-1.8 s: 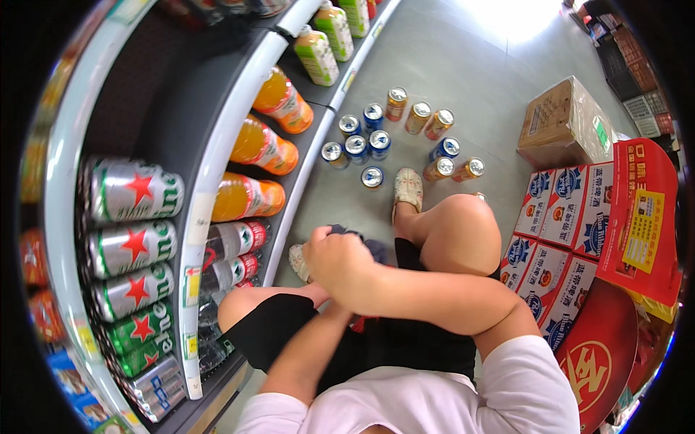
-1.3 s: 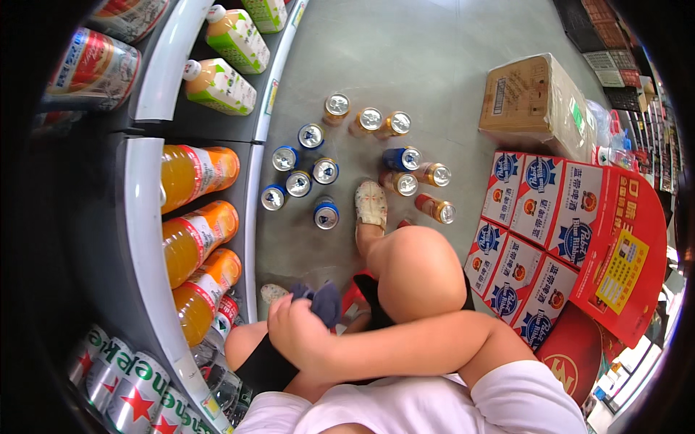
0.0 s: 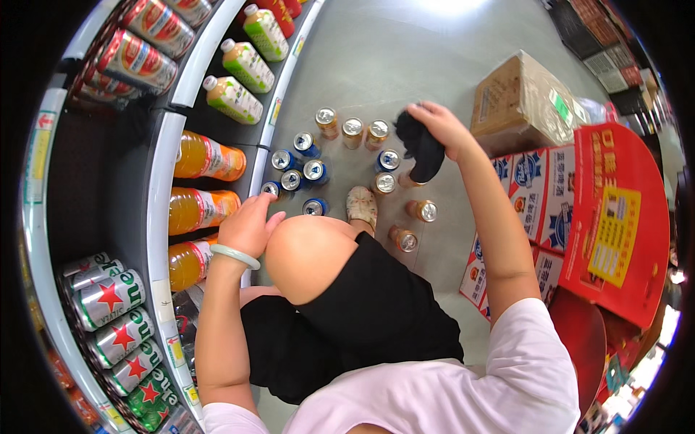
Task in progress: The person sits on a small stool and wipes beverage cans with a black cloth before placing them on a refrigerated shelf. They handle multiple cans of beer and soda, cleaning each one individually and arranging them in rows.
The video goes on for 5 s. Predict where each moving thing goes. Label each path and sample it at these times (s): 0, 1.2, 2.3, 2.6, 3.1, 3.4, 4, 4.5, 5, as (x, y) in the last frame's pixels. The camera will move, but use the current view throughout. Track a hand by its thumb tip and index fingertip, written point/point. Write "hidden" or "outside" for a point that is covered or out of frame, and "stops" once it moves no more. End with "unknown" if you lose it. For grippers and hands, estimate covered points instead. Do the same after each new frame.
black cloth: (419, 144) (427, 140) (204, 111) (253, 107) (227, 212) (174, 209) (136, 201) (152, 187) (241, 207)
blue Laoshan beer can: (387, 162) (350, 140) (185, 193) (188, 192) (154, 204) (114, 214) (91, 234) (79, 247) (79, 247)
left hand: (282, 214)/(272, 198) (338, 200)/(291, 137) (238, 218)/(198, 198) (239, 218)/(203, 192) (203, 208)/(164, 202) (165, 236)/(109, 261) (168, 262)/(124, 298) (132, 260)/(97, 278) (145, 226)/(117, 225)
right hand: (409, 107)/(406, 115) (383, 146)/(396, 92) (163, 76)/(187, 88) (236, 20)/(241, 48) (163, 211)/(182, 161) (115, 221)/(133, 160) (93, 235)/(72, 205) (110, 182)/(131, 179) (316, 221)/(314, 194)

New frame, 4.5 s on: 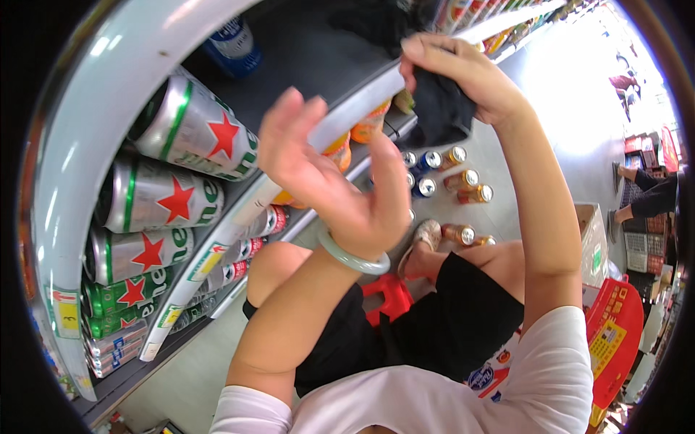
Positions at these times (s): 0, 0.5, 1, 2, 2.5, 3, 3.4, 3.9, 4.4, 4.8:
black cloth: (440, 109) (446, 188) (446, 232) (488, 179) (463, 230) (440, 216) (375, 132) (330, 97) (301, 73) (312, 75)
blue Laoshan beer can: hidden hidden (426, 218) (450, 177) (438, 174) (453, 154) (347, 52) (244, 43) (218, 41) (227, 50)
left hand: (380, 143)/(305, 102) (403, 127)/(384, 90) (413, 251)/(416, 175) (437, 198)/(411, 151) (384, 116)/(431, 119) (412, 124)/(417, 109) (456, 247)/(450, 211) (443, 210)/(446, 187) (443, 196)/(454, 184) (451, 204)/(464, 192)
right hand: (401, 50)/(400, 70) (392, 227)/(403, 204) (429, 235)/(418, 197) (493, 137)/(491, 153) (450, 171)/(421, 158) (408, 192)/(429, 136) (321, 89)/(353, 54) (244, 64)/(273, 12) (226, 52)/(242, 32) (250, 47)/(259, 36)

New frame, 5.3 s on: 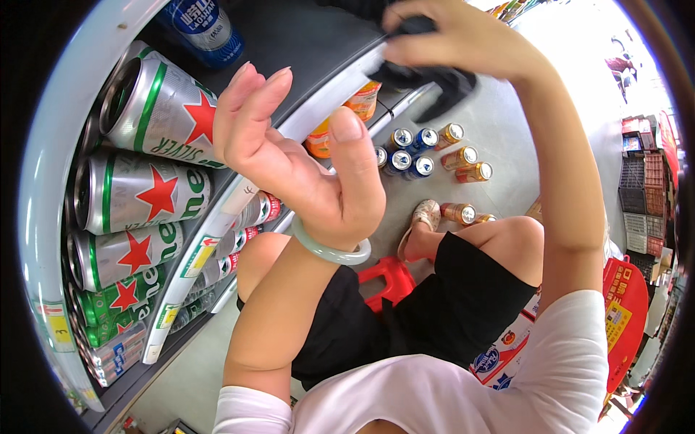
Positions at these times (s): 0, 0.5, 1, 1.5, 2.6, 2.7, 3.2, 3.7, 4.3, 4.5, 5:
black cloth: (426, 74) (447, 178) (468, 188) (550, 151) (472, 210) (466, 172) (326, 85) (320, 80) (470, 182) (426, 186) (428, 193)
blue Laoshan beer can: (420, 167) (418, 167) (442, 175) (495, 167) (466, 109) (434, 83) (231, 25) (221, 22) (227, 24) stops
blue Laoshan beer can: (399, 162) (399, 162) (399, 162) (399, 162) (399, 162) (399, 162) (399, 162) (399, 162) (399, 162) (399, 162) (415, 158)
left hand: (345, 115)/(277, 75) (389, 110)/(345, 63) (446, 152)/(428, 114) (477, 216)/(445, 144) (459, 156)/(407, 90) (442, 133)/(359, 59) (457, 190)/(482, 187) (470, 180)/(506, 171) (481, 258)/(482, 255) (458, 223)/(459, 219) (421, 204)/(414, 187)
right hand: (389, 51)/(396, 35) (415, 179)/(432, 156) (446, 183)/(449, 154) (608, 148)/(588, 129) (438, 151)/(441, 110) (412, 116)/(420, 82) (221, 57)/(252, 11) (206, 57)/(236, 1) (425, 177)/(427, 159) (401, 172)/(424, 154) (407, 173)/(419, 154)

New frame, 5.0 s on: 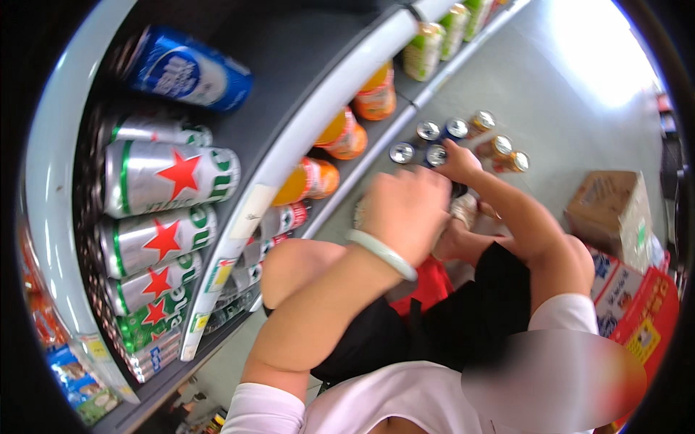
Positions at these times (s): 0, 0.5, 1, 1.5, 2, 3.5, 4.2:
black cloth: (457, 190) (492, 234) (557, 160) (518, 174) (434, 220) (472, 155) (436, 187)
blue Laoshan beer can: (435, 156) (481, 195) (465, 182) (473, 218) (391, 127) (202, 93) (202, 93)
blue Laoshan beer can: (402, 153) (402, 153) (402, 153) (402, 153) (402, 153) (402, 153) (414, 159)
left hand: (435, 213)/(426, 194) (456, 214)/(451, 140) (461, 199)/(453, 133) (495, 217)/(477, 161) (458, 166)/(331, 98) (435, 264)/(433, 251) (399, 208)/(386, 167)
right hand: (433, 170)/(444, 148) (468, 227)/(476, 158) (612, 106)/(589, 110) (503, 94)/(512, 100) (385, 178)/(396, 94) (438, 121)/(447, 124) (415, 178)/(412, 145)

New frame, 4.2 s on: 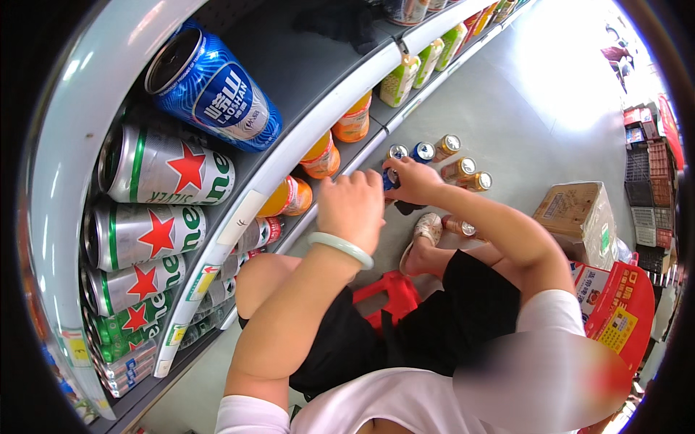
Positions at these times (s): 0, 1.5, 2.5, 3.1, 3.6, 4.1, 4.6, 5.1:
black cloth: (408, 204) (497, 161) (455, 218) (345, 64) (307, 55) (442, 168) (455, 182) (523, 179)
blue Laoshan beer can: (389, 178) (451, 196) (439, 132) outside (217, 4) (233, 17) stops
blue Laoshan beer can: (421, 154) (421, 154) (421, 154) (421, 154) (421, 154) (422, 152) (431, 173) (466, 193)
left hand: (377, 221)/(366, 182) (459, 202)/(444, 160) (427, 215)/(363, 139) (460, 220)/(494, 225) (473, 200)/(484, 184) (481, 259)/(492, 250) (432, 215)/(430, 188) (472, 232)/(447, 168)
right hand: (389, 195)/(387, 165) (538, 119)/(511, 111) (412, 198)/(412, 137) (255, 34)/outside (235, 33)/(251, 13) (423, 161)/(427, 137) (438, 179)/(430, 153) (558, 119)/(532, 129)

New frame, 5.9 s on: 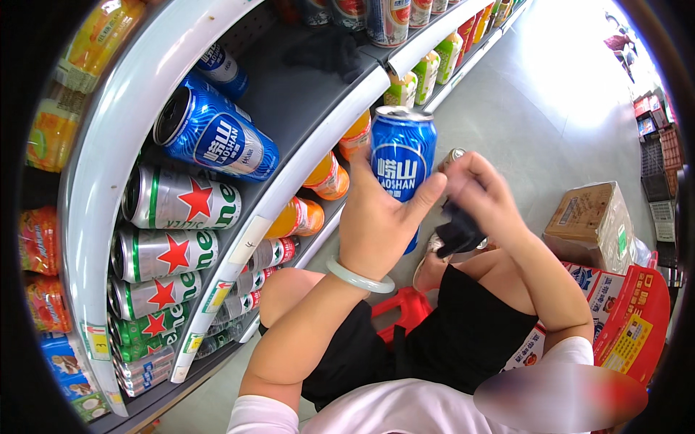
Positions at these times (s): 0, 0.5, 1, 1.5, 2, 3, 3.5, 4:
black cloth: (460, 228) (386, 158) (320, 105) (444, 175) (420, 194) (453, 175) (484, 167) (466, 141)
blue Laoshan beer can: (401, 168) (348, 73) (232, 60) (241, 77) stops
blue Laoshan beer can: (404, 173) (404, 173) (404, 173) (404, 173) (404, 176) (413, 208) (419, 178) (425, 212)
left hand: (443, 184)/(384, 150) (463, 287)/(464, 264) (459, 241)/(469, 239) (483, 311)/(466, 297) (443, 221)/(438, 185) (436, 233)/(408, 177) (427, 214)/(400, 158) (412, 168)/(437, 170)
right hand: (452, 184)/(451, 175) (326, 119)/(345, 78) (235, 104)/(241, 45) (407, 168)/(405, 163) (405, 188)/(403, 163) (432, 212)/(439, 175) (509, 128)/(469, 123) (474, 138)/(452, 109)

